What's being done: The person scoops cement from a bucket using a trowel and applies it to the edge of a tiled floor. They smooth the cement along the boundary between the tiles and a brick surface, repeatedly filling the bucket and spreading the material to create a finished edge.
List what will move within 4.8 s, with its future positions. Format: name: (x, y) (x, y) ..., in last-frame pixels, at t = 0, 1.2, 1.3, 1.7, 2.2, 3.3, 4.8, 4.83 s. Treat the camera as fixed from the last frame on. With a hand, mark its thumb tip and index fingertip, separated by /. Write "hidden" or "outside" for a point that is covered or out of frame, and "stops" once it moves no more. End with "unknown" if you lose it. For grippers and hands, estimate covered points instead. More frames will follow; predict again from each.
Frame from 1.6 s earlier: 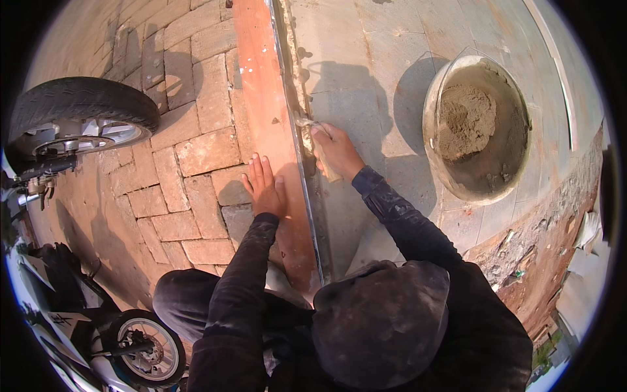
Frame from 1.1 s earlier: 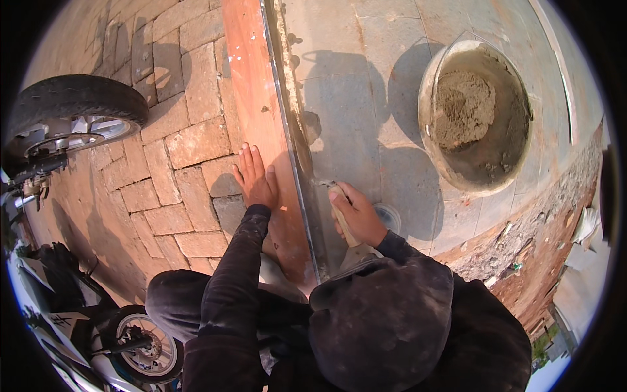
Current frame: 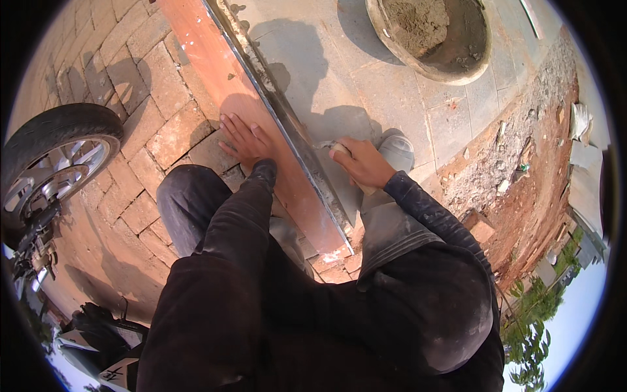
steel trowel with wooden handle: (321, 147) (317, 167) (320, 161) (310, 150) (417, 40) (455, 20) (471, 47) (475, 54)
left hand: (254, 127)/(231, 117) (247, 127)/(225, 117) (245, 129)/(224, 119) (250, 125)/(229, 115) (246, 123)/(224, 114) (266, 115)/(255, 103) (268, 137)/(247, 116) (267, 137)/(247, 116)
right hand: (334, 156)/(338, 154) (331, 174)/(331, 169) (333, 169)/(332, 164) (325, 159)/(322, 154) (458, 94)/(453, 69) (479, 41)/(473, 28) (500, 92)/(494, 68) (499, 100)/(493, 74)

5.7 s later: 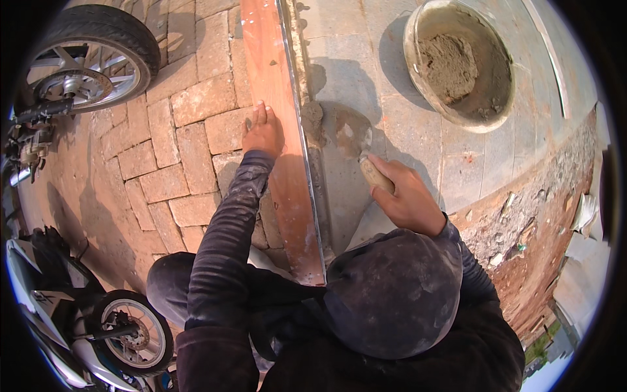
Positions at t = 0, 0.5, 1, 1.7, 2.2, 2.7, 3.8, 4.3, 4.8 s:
steel trowel with wooden handle: (355, 144) (326, 144) (319, 165) (322, 142) (325, 152) (326, 175) (327, 184) (323, 189) (313, 156)
right hand: (377, 188)/(374, 156) (355, 185)/(351, 162) (342, 179)/(334, 177) (339, 159)/(340, 148) (342, 159)/(337, 150) (345, 185)/(337, 177) (342, 197)/(340, 189) (340, 198)/(336, 187) (327, 167)/(322, 161)

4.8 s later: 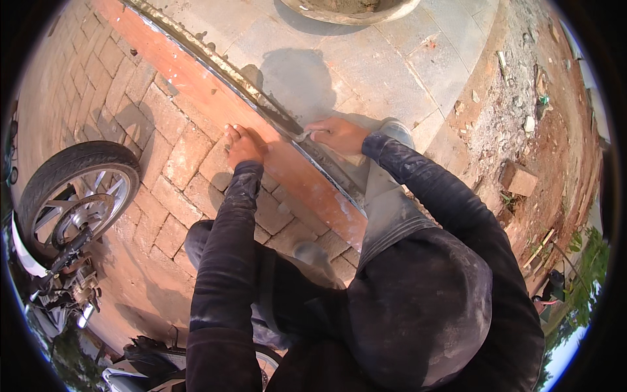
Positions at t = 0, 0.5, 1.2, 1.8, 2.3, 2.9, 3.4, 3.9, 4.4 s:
steel trowel with wooden handle: (299, 136) (296, 121) (269, 102) (304, 137) (321, 141) (302, 130) (335, 164) (330, 172) (334, 160)
right hand: (315, 137)/(311, 135) (308, 122)/(301, 111) (284, 103)/(278, 97) (320, 143)/(315, 133) (337, 144)/(331, 140) (319, 131)/(315, 125) (352, 160)/(349, 161) (349, 168)/(344, 167) (351, 159)/(345, 155)

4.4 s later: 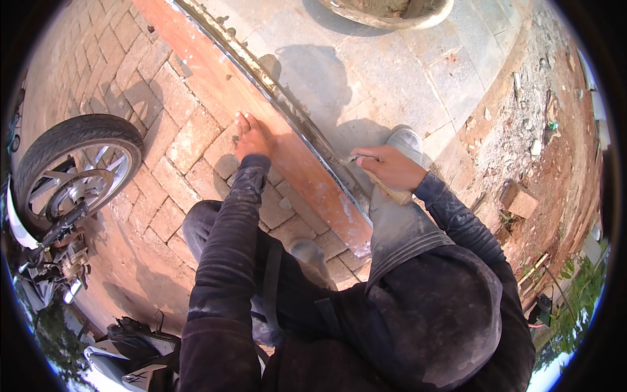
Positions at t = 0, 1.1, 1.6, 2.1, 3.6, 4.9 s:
steel trowel with wooden handle: (341, 161) (313, 144) (305, 138) (304, 127) (406, 46) (347, 9)
right hand: (359, 161)/(353, 156) (326, 147)/(324, 145) (322, 140)/(314, 138) (321, 128)/(313, 126) (457, 95)/(456, 70) (396, 18)/(378, 4)

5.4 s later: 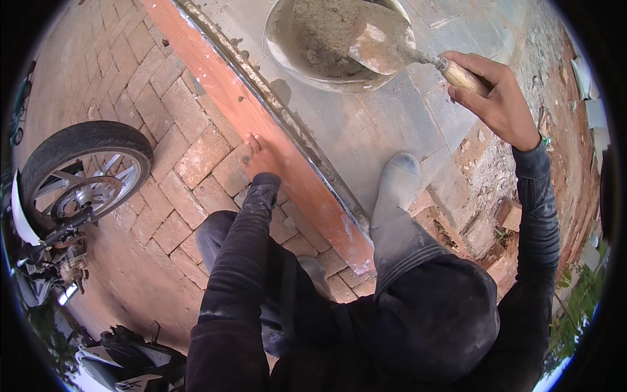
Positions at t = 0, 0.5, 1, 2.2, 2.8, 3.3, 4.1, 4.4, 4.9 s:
steel trowel with wooden handle: (390, 47) (375, 183) (365, 175) (354, 202) (356, 189) (364, 183) (360, 18) (343, 47) (313, 71)
pale cement bucket: (338, 35) (338, 35) (338, 35) (338, 35) (338, 35) (338, 35) (335, 38) (323, 46) (296, 72)
left hand: (284, 165)/(255, 137) (286, 161)/(257, 132) (286, 159)/(257, 132) (288, 178)/(254, 134) stops
right hand: (457, 91)/(443, 58) (403, 195)/(404, 195) (400, 186)/(399, 175) (374, 207)/(383, 208) (375, 195)/(380, 195) (402, 196)/(398, 178) (388, 26)/(385, 25) (370, 45)/(365, 36) (348, 70)/(334, 59)

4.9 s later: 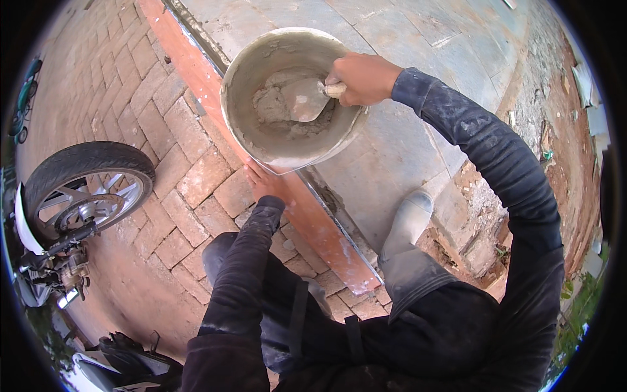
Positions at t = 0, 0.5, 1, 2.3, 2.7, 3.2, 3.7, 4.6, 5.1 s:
steel trowel with wooden handle: (311, 98) (317, 85) (389, 200) (483, 287) (394, 267) (355, 245) (355, 232) (350, 222) (342, 208)
left hand: (288, 205)/(257, 162) (289, 202)/(256, 157) (287, 201)/(254, 158) (278, 182)/(250, 147) (293, 205)/(263, 163) (297, 209)/(264, 174) (294, 205)/(261, 170) unknown
right hand: (346, 97)/(332, 84) (381, 98)/(363, 74) (446, 208)/(432, 192) (491, 320)/(499, 305) (406, 278)/(408, 262) (367, 260)/(367, 242) (371, 242)/(364, 227) (366, 234)/(360, 216) (361, 219)/(353, 202)

